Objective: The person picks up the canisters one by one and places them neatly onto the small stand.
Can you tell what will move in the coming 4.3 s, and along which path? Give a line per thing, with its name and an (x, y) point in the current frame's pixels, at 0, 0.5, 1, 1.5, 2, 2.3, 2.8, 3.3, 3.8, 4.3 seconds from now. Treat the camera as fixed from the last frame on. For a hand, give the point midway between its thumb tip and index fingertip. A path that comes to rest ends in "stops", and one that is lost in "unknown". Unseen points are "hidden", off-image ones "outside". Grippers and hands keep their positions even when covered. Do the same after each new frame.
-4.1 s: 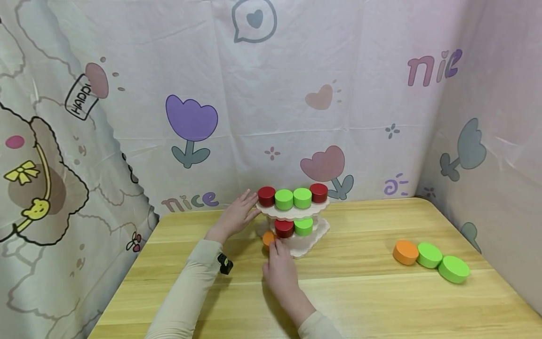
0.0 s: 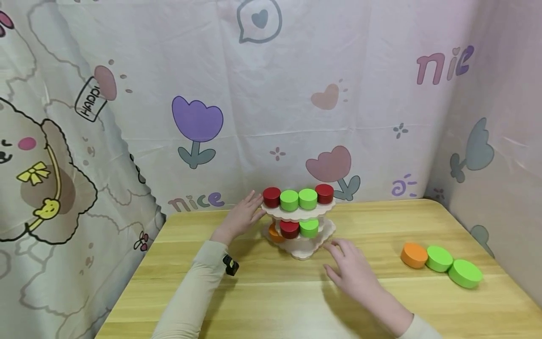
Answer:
orange round canister: (414, 255) (414, 255) (414, 255) (414, 255) (414, 254) (413, 253) (399, 253) (383, 252) (360, 253) (337, 255)
right hand: (320, 258) (358, 254) (389, 250) (404, 252) (408, 255) (406, 255) (393, 255) (375, 254) (352, 257) (330, 257)

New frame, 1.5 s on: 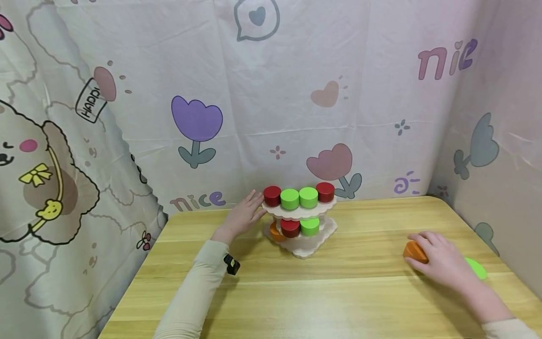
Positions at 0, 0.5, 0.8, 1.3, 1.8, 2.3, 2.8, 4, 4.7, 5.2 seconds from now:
orange round canister: (416, 252) (416, 252) (414, 252) (400, 252) (383, 251) (359, 252) (337, 254) (305, 253) (299, 251) (298, 249)
right hand: (405, 251) (410, 254) (408, 253) (394, 254) (376, 253) (352, 255) (331, 256) (298, 255) (293, 255) (292, 253)

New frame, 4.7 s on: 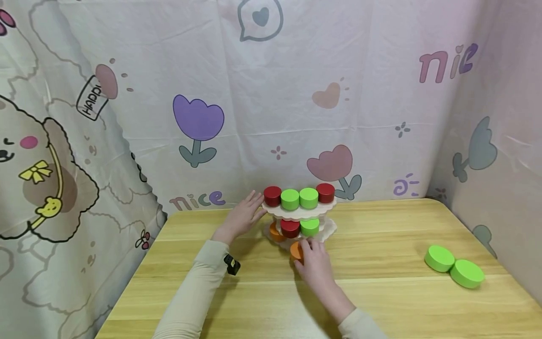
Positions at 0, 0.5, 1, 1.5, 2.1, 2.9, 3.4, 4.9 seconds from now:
right hand: (293, 256) (292, 254) (292, 267) (290, 264) (290, 264) (319, 259) (355, 254) (431, 251)

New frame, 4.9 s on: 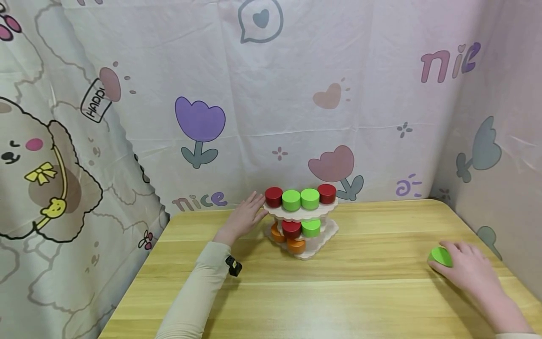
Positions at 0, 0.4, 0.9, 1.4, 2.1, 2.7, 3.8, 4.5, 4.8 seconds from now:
green round canister: (441, 258) (441, 257) (431, 253) (413, 251) (379, 246) (355, 245) (324, 246) (319, 246) (319, 245)
right hand: (434, 252) (438, 254) (425, 252) (406, 250) (373, 245) (348, 245) (318, 248) stops

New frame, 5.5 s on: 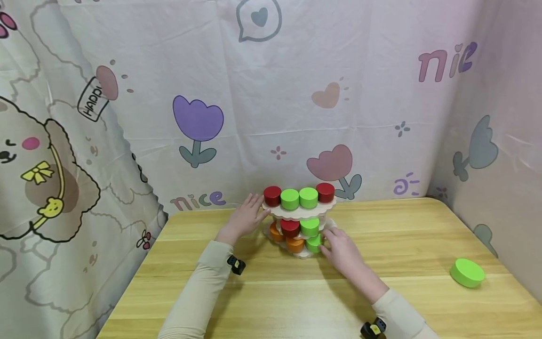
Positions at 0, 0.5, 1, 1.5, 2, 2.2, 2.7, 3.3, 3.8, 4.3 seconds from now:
right hand: (317, 246) (317, 254) (320, 253) (337, 249) (367, 248) (381, 247) (418, 249) (458, 253) (463, 259) (461, 265)

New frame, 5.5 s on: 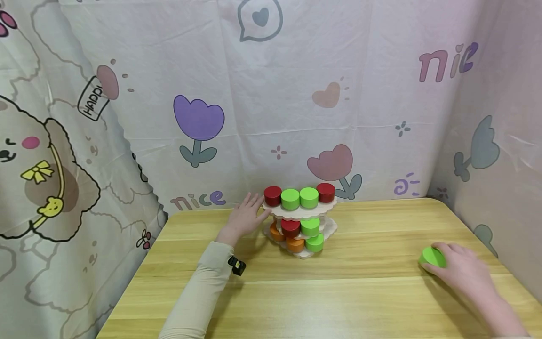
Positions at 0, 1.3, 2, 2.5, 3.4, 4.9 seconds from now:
green round canister: (434, 259) (378, 241) (347, 235) (337, 232) (330, 228) (326, 228)
right hand: (427, 255) (369, 240) (339, 236) (330, 232) (324, 227) (331, 233)

